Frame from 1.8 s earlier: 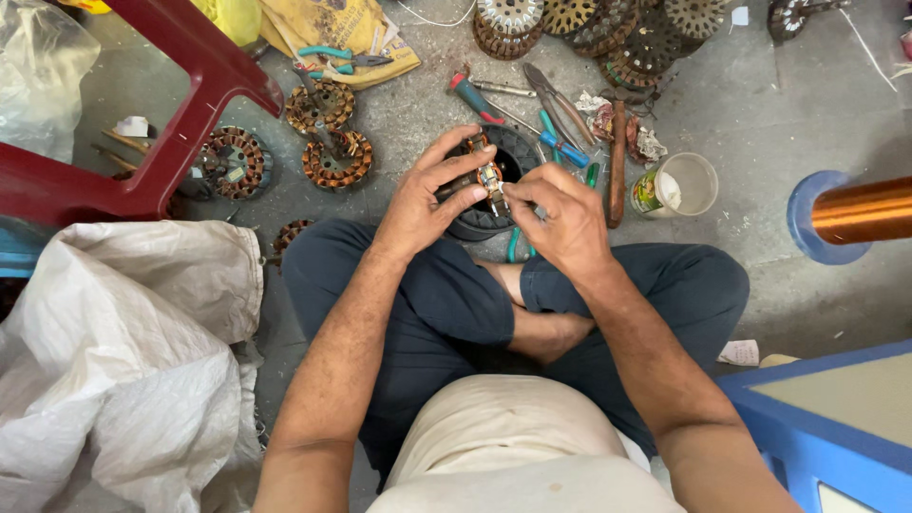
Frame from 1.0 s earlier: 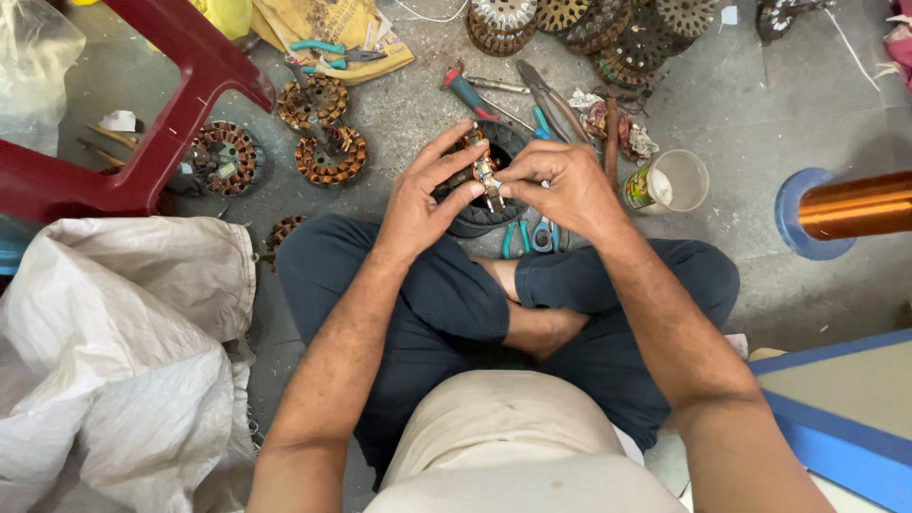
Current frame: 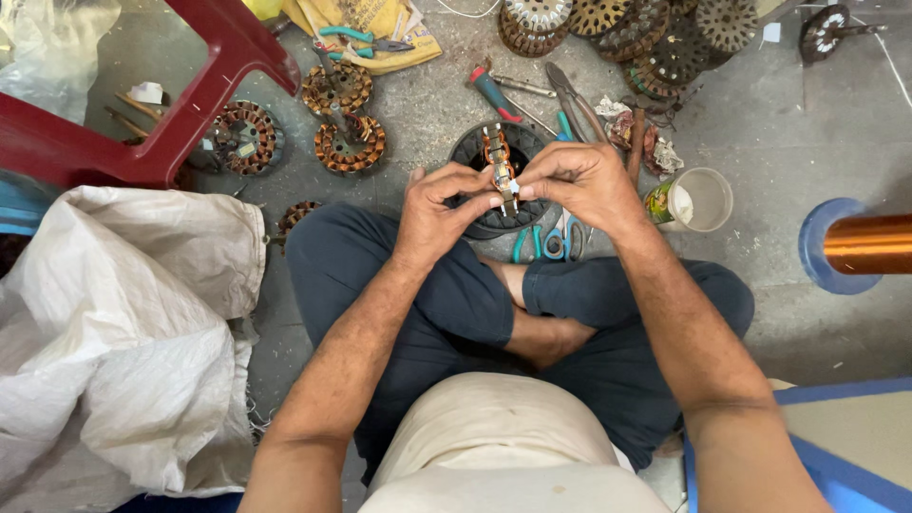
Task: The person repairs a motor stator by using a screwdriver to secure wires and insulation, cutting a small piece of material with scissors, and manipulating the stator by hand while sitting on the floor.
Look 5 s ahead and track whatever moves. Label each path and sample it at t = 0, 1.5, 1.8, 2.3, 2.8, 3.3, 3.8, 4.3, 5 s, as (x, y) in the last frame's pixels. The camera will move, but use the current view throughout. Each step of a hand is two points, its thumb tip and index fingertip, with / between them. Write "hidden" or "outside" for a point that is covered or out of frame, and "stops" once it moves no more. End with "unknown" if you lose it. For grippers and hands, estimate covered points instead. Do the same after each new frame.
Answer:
copper-wound motor stator with shaft: (500, 168) (497, 172) (502, 169) (508, 182) (515, 183) (512, 185) (511, 186) (506, 183) (507, 177)
green-handled screwdriver: (603, 206) (603, 206) (603, 206) (603, 206) (653, 199) (600, 229) (593, 193) (587, 228) (575, 198)
left hand: (498, 204)/(490, 180) (489, 189)/(488, 179) (493, 189)/(483, 166) (526, 233)/(507, 118) (515, 222)/(509, 135) (508, 216)/(506, 135) (508, 217)/(509, 138) (502, 213)/(502, 136) (516, 221)/(490, 197)
right hand: (525, 192)/(522, 181) (513, 195)/(517, 180) (546, 185)/(549, 173) (599, 221)/(608, 215) (616, 206)/(635, 192) (547, 219)/(573, 207) (540, 201)/(572, 179) (539, 210)/(567, 211) (536, 189)/(555, 178)

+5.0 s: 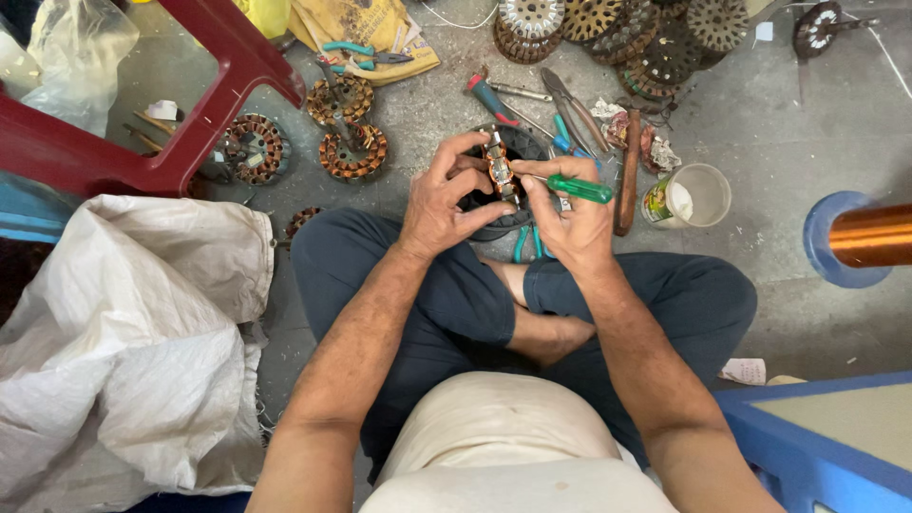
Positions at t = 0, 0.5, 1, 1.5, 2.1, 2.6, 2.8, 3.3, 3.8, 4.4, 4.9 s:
green-handled screwdriver: (563, 184) (562, 189) (560, 165) (567, 175) (602, 204) stops
left hand: (510, 211)/(484, 188) (509, 212)/(480, 191) (507, 215)/(482, 192) (506, 212)/(487, 185) (488, 169)/(484, 148) (493, 162)/(492, 155) (490, 161)/(489, 154) (484, 163)/(483, 156) (478, 164)/(476, 154) (481, 184)/(480, 175) (550, 244)/(548, 224)
right hand: (527, 178)/(545, 166) (522, 181)/(540, 176) (521, 176)/(544, 152) (528, 175)/(549, 163) (650, 185)/(659, 178) (663, 197)/(680, 188) (683, 196)/(696, 192) (677, 188)/(704, 186) (684, 190)/(694, 187) (681, 179)/(683, 175) (674, 178)/(681, 162)

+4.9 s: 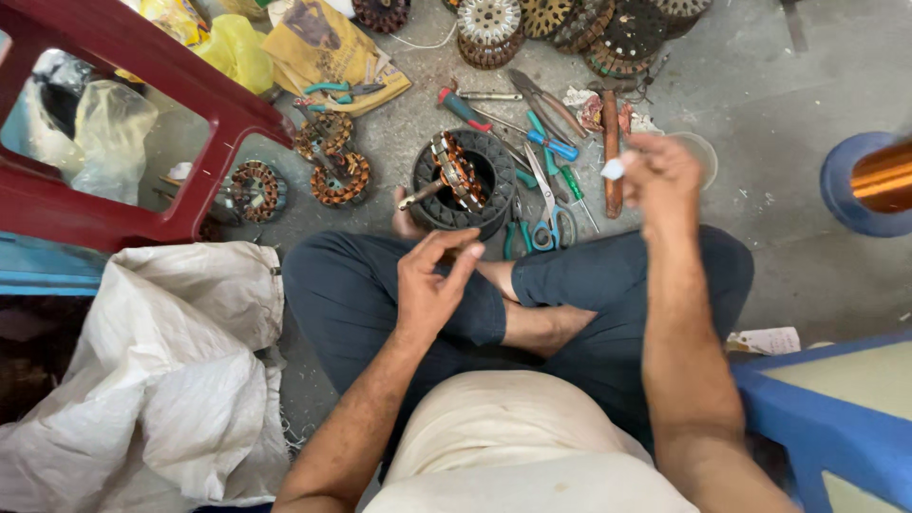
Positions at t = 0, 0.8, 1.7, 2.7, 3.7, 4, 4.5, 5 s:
blue-handled scissors: (549, 204) (536, 202) (552, 250) (581, 244) (505, 263) (513, 252) (529, 203) (533, 211)
small white insulation paper piece: (613, 170) (485, 257) (555, 210) (562, 180) (475, 200) (469, 201) (442, 241) (493, 266)
left hand: (477, 249)/(472, 230) (485, 261)/(484, 249) (556, 218)/(552, 201) (564, 184)/(564, 169) (474, 205)/(477, 190) (468, 206)/(470, 191) (439, 247)/(437, 224) (485, 271)/(487, 260)
right hand: (627, 161)/(633, 143) (541, 231)/(547, 210) (543, 275)/(548, 236) (560, 308)/(571, 233) (499, 331)/(506, 251) (502, 305)/(514, 233) (525, 240)/(530, 189) (505, 270)/(498, 256)

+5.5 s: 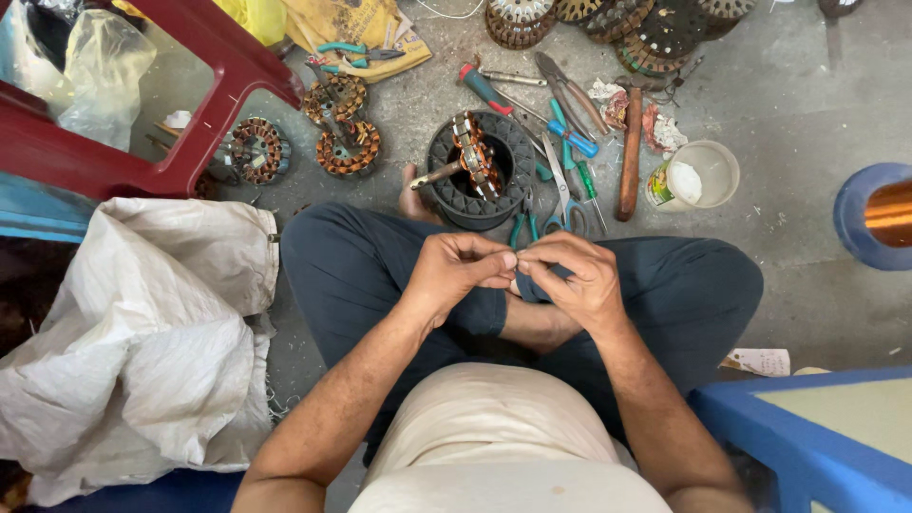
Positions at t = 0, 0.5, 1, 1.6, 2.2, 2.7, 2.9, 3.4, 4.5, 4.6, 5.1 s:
small white insulation paper piece: (516, 258) (518, 266) (515, 263) (513, 270) (507, 254) (494, 180) (486, 174) stops
left hand: (507, 258)/(511, 253) (510, 268)/(514, 263) (516, 275)/(516, 267) (509, 270)/(511, 264) (495, 262)/(497, 251) (464, 197)/(459, 148) (464, 193)/(460, 134) (468, 190)/(464, 135) stops
right hand: (526, 260)/(527, 252) (526, 271)/(526, 260) (528, 272)/(518, 253) (525, 271)/(522, 259) (517, 261)/(513, 247) (499, 191)/(500, 173) (492, 185)/(494, 171) (484, 181)/(489, 174) (490, 183)/(491, 171) stops

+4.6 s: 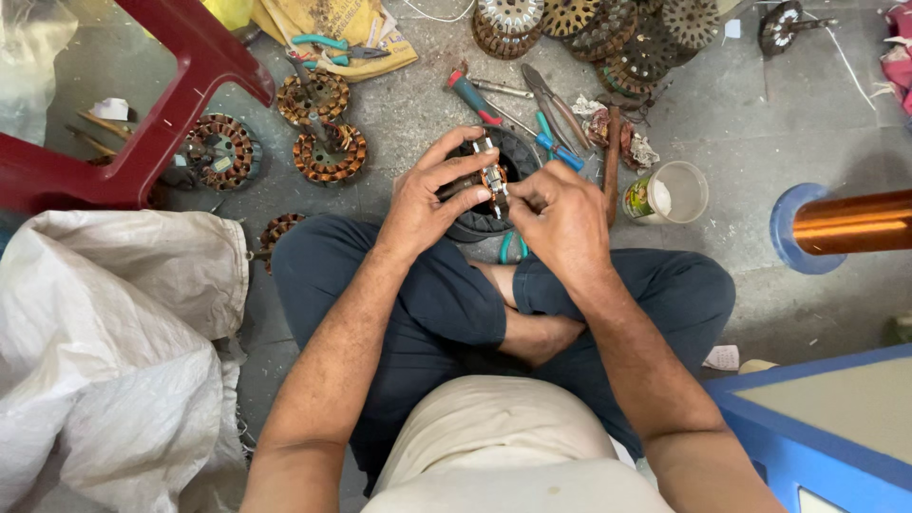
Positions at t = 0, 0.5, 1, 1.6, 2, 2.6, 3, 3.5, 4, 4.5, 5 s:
copper-wound motor stator with shaft: (493, 175) (493, 174) (498, 172) (490, 168) (489, 168) (487, 168) (476, 161) (481, 172) stops
green-handled screwdriver: (580, 200) (580, 200) (580, 200) (580, 200) (580, 200) (580, 200) (580, 200) (580, 200) (609, 181) (558, 205) (554, 176)
left hand: (489, 197)/(492, 153) (489, 198)/(492, 154) (492, 207)/(497, 149) (487, 201)/(476, 172) (487, 199)/(478, 186) (479, 189)/(474, 177) (461, 178)/(454, 156) (501, 223)/(480, 109) (495, 221)/(486, 134) (480, 209)/(487, 143) (482, 209)/(490, 151)
right hand: (513, 201)/(516, 191) (514, 195)/(513, 184) (513, 192)/(511, 179) (514, 186)/(509, 175) (511, 187)/(507, 177) (503, 184)/(507, 174) (509, 178)/(513, 163) (581, 218)/(584, 207) (587, 187)/(600, 173) (518, 204)/(550, 190) (512, 190)/(547, 174)

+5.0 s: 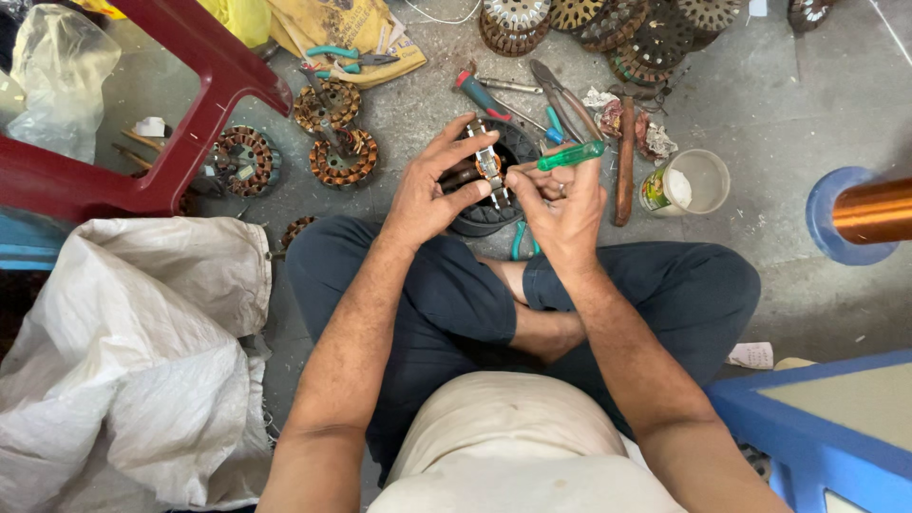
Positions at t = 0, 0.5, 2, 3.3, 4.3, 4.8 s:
green-handled screwdriver: (556, 161) (567, 189) (545, 137) (572, 152) (577, 187) (577, 187)
left hand: (484, 197)/(490, 138) (482, 195)/(487, 139) (496, 203)/(468, 181) (496, 201)/(474, 177) (508, 206)/(478, 119) (456, 158)/(444, 121)
right hand: (513, 176)/(546, 159) (517, 184)/(553, 177) (502, 158)/(532, 127) (525, 161)/(556, 142) (665, 189)/(674, 183) (665, 180)/(682, 171)

